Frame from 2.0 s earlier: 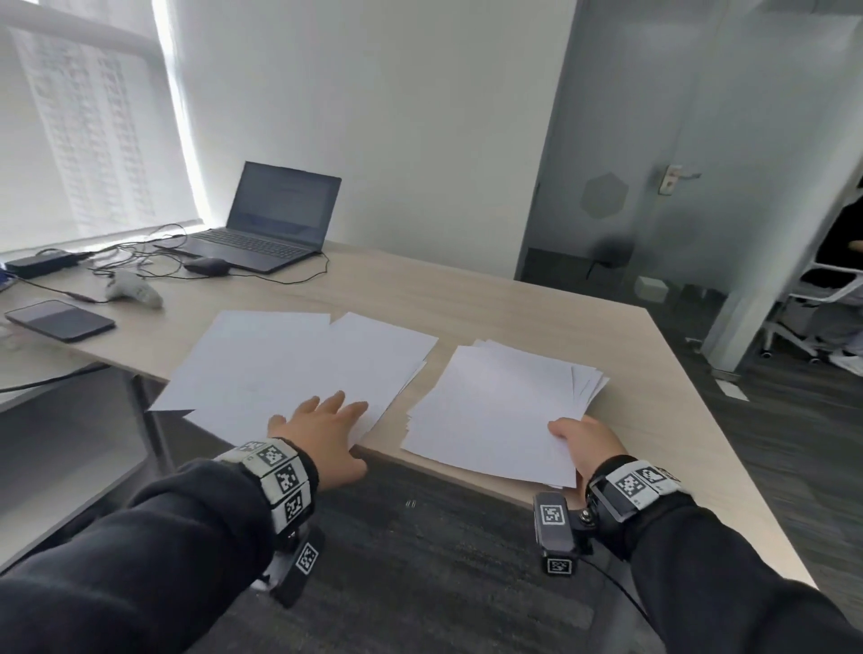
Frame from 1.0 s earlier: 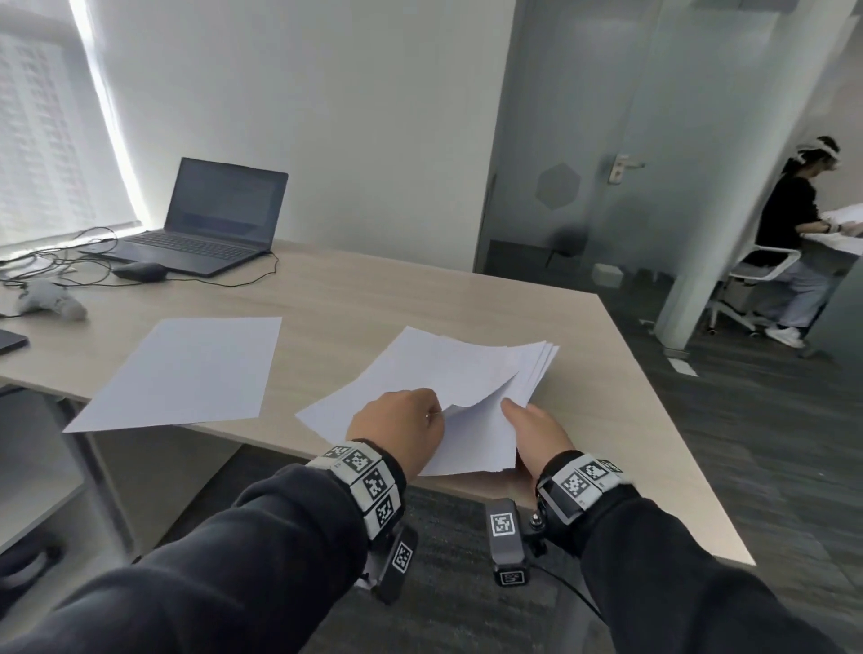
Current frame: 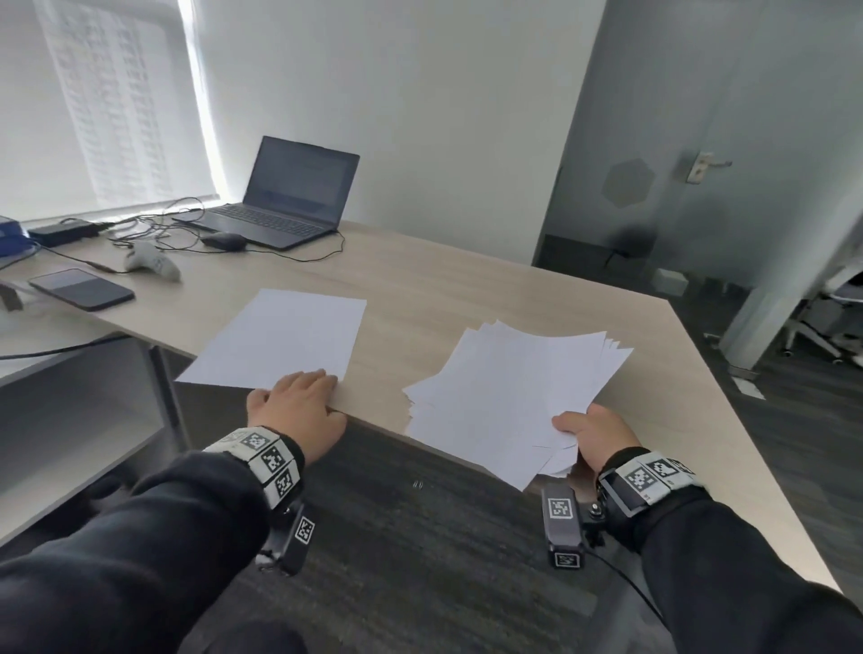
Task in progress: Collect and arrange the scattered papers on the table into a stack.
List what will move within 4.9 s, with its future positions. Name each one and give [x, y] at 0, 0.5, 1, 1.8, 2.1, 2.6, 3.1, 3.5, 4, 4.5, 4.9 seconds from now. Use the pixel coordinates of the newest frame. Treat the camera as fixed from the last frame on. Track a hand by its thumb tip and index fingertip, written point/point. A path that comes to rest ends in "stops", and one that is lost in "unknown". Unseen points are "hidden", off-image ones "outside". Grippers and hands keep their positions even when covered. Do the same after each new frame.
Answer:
stack of white papers: [512, 401] [514, 399] [514, 401] [552, 346] [602, 279] [589, 303] [587, 322] [598, 316] [597, 321] stops
white paper sheet: [283, 338] [342, 351] [519, 395] hidden hidden hidden hidden hidden hidden hidden hidden
left hand: [334, 408]/[335, 372] [378, 362]/[394, 361] [557, 447]/[557, 443] [489, 351]/[477, 347] [518, 332]/[523, 311] [530, 320]/[526, 307] [535, 319]/[525, 301] [557, 303]/[532, 257] [534, 302]/[540, 276] [539, 304]/[538, 294] [540, 316]/[537, 305]
right hand: [552, 422]/[551, 420] [558, 425]/[557, 423] [565, 396]/[551, 416] [611, 407]/[604, 391] [639, 368]/[635, 357] [639, 356]/[633, 355] [625, 363]/[623, 353] [645, 320]/[648, 312] [639, 329]/[636, 329] [642, 338]/[641, 334] [632, 352]/[633, 347]

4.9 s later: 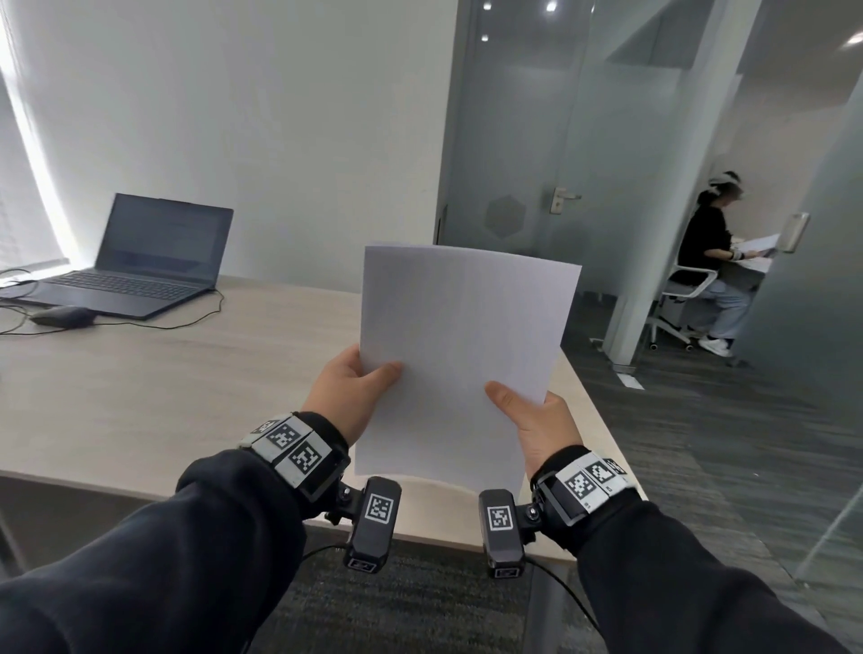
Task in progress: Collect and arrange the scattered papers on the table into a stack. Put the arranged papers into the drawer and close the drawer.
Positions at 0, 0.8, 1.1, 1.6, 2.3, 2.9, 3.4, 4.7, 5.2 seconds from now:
stack of white papers: [457, 364] [457, 374] [451, 373] [375, 385] outside hidden hidden outside outside
left hand: [400, 366]/[399, 354] [394, 431]/[395, 426] [382, 432]/[384, 421] [313, 461]/[314, 451] outside unknown
right hand: [489, 386]/[490, 380] [475, 439]/[478, 433] [469, 437]/[476, 438] [412, 445]/[415, 442] outside unknown

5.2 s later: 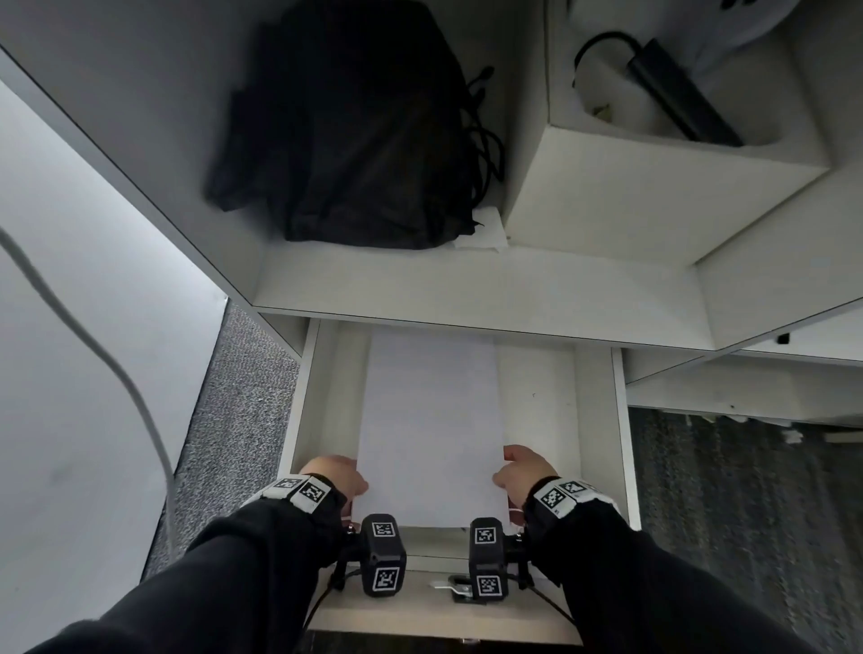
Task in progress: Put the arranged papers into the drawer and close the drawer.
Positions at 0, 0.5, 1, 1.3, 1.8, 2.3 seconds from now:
white drawer with wooden front: [456, 458] [456, 458] [456, 458] [469, 474] [468, 412] [472, 356]
left hand: [366, 481]/[359, 468] [363, 454]/[366, 460] [385, 519]/[393, 528] [363, 616]/outside [367, 475]/[384, 517] [384, 338]/[391, 380]
right hand: [499, 483]/[492, 467] [490, 468]/[490, 479] [533, 514]/[523, 519] [569, 625]/outside [574, 488]/[540, 538] [562, 373]/[542, 389]

